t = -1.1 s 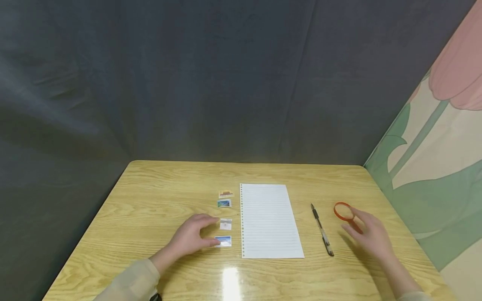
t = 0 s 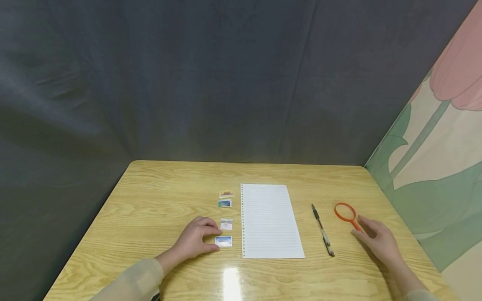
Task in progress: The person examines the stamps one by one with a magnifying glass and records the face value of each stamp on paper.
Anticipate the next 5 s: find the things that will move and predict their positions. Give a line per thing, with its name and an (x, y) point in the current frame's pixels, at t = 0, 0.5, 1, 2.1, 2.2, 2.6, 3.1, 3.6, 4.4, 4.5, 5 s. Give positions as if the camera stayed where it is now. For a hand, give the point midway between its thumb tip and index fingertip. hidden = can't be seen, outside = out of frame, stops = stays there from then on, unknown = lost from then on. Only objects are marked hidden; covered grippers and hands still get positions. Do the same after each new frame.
orange magnifying glass: (352, 219) (352, 219) (352, 220) (333, 210) (327, 210) (301, 212) (268, 222) (245, 232) (233, 238) stops
right hand: (361, 224) (362, 225) (363, 225) (346, 216) (340, 215) (313, 216) (280, 225) (256, 233) (245, 239) stops

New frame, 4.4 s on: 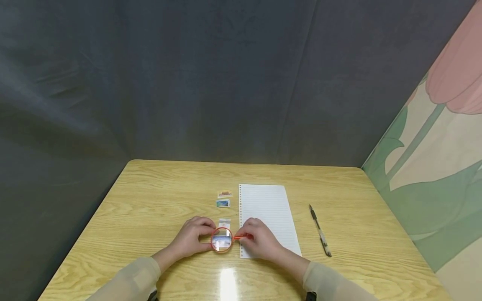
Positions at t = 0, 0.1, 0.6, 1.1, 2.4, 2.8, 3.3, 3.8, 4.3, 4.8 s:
orange magnifying glass: (231, 238) (231, 238) (229, 238) (229, 237) (268, 221) (295, 214) (329, 212) (348, 216) (362, 223) (364, 224)
right hand: (243, 239) (242, 239) (241, 239) (241, 238) (279, 225) (307, 219) (340, 217) (359, 221) (374, 226) (376, 227)

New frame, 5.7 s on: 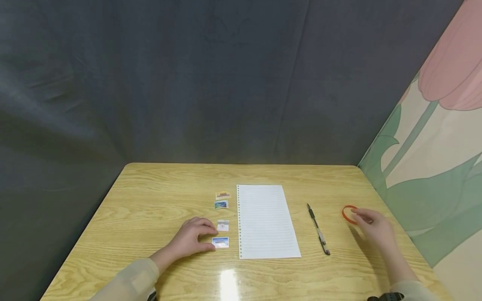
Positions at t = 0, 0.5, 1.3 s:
left hand: (222, 241) (233, 231) (272, 238)
right hand: (358, 214) (332, 214) (319, 214)

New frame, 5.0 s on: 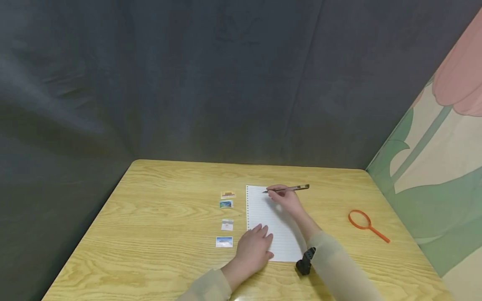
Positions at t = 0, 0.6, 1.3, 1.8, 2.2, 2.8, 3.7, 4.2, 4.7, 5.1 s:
black pen: (286, 189) (283, 190) (280, 193) stops
right hand: (273, 191) (270, 194) (269, 196) (266, 198) (265, 198) (266, 197) (265, 197) (264, 199) (265, 201) (267, 198)

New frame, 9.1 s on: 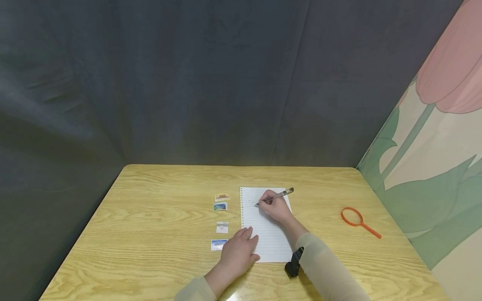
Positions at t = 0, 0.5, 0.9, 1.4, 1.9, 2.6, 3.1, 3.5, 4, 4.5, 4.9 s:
black pen: (274, 197) (275, 196) (276, 195) (277, 195) (278, 196) (279, 196) stops

